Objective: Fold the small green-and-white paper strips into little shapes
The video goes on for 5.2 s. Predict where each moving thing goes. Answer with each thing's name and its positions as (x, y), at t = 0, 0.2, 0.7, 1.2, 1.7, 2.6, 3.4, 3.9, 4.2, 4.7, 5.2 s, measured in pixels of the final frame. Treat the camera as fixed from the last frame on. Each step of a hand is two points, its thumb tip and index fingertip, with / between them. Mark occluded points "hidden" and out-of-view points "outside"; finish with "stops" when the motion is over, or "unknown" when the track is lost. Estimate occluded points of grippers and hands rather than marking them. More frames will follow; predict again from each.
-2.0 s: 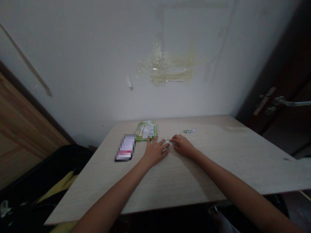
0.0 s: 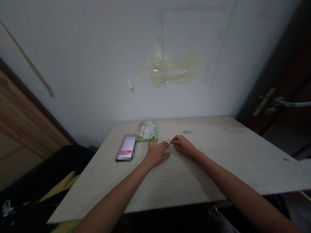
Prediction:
left hand: (170, 153)/(170, 145) (170, 153)/(169, 144) (170, 153)/(169, 144) (170, 153)/(169, 144) (170, 152)/(169, 145) (166, 145)/(166, 145) (172, 149)/(167, 145) (164, 144)/(164, 144) (163, 143)/(163, 143) (167, 145)/(164, 142) (169, 147)/(165, 144)

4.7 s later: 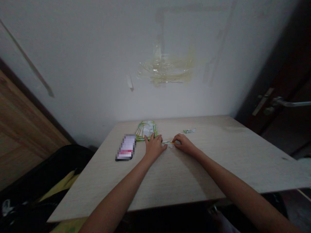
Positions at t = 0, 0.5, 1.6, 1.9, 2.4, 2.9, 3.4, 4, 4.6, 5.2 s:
left hand: (166, 145)/(164, 142) (169, 147)/(164, 144) (166, 145)/(167, 143) (167, 146)/(166, 142) (165, 146)/(167, 144) (170, 147)/(168, 142) (166, 146)/(168, 143) (169, 149)/(169, 145) stops
right hand: (175, 144)/(173, 142) (174, 146)/(173, 143) (176, 145)/(172, 143) (178, 144)/(173, 145) (177, 146)/(171, 144) (178, 146)/(171, 144) (178, 146)/(171, 144) (175, 148)/(170, 148) stops

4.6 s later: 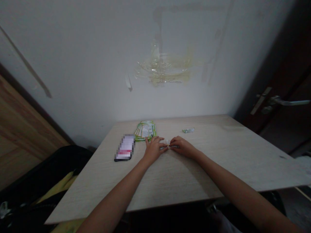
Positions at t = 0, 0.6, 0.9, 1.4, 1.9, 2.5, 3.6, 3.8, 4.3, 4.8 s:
right hand: (172, 148)/(169, 148) (171, 148)/(169, 148) (171, 146)/(169, 147) (170, 144)/(171, 144) (170, 143)/(171, 143) stops

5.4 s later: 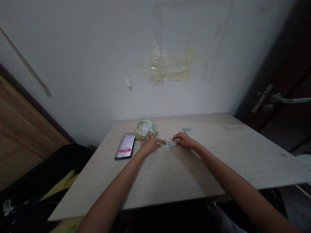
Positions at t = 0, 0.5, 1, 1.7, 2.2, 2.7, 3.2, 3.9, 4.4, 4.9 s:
left hand: (162, 144)/(164, 142) (161, 145)/(165, 142) (168, 143)/(165, 142) (165, 144)/(165, 142) (162, 144)/(164, 142) (162, 144)/(162, 142) (162, 144)/(163, 144) (163, 144)/(164, 144) (162, 141)/(163, 141) (161, 139)/(161, 138)
right hand: (176, 143)/(172, 140) (176, 143)/(172, 140) (169, 143)/(171, 139) (174, 143)/(172, 140) (177, 143)/(172, 141) (177, 143)/(174, 141) (175, 143)/(174, 141) (176, 143)/(174, 141) (175, 140)/(175, 139) (177, 139)/(175, 139)

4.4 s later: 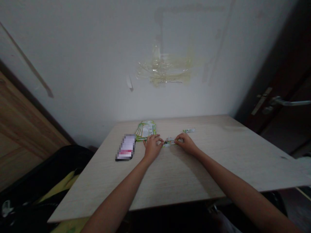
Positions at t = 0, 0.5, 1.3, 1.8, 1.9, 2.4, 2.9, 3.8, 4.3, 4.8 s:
left hand: (163, 143)/(163, 142) (161, 140)/(162, 139) (165, 145)/(164, 142) (167, 145)/(166, 143) (168, 146)/(166, 143) (167, 146)/(167, 144) (169, 147)/(168, 143) (168, 148)/(167, 146) stops
right hand: (175, 142)/(176, 141) (177, 140)/(175, 141) (175, 145)/(171, 145) (174, 146)/(170, 145) (174, 146)/(170, 145) (177, 144)/(173, 144) (175, 146)/(172, 146) (175, 146)/(170, 146) stops

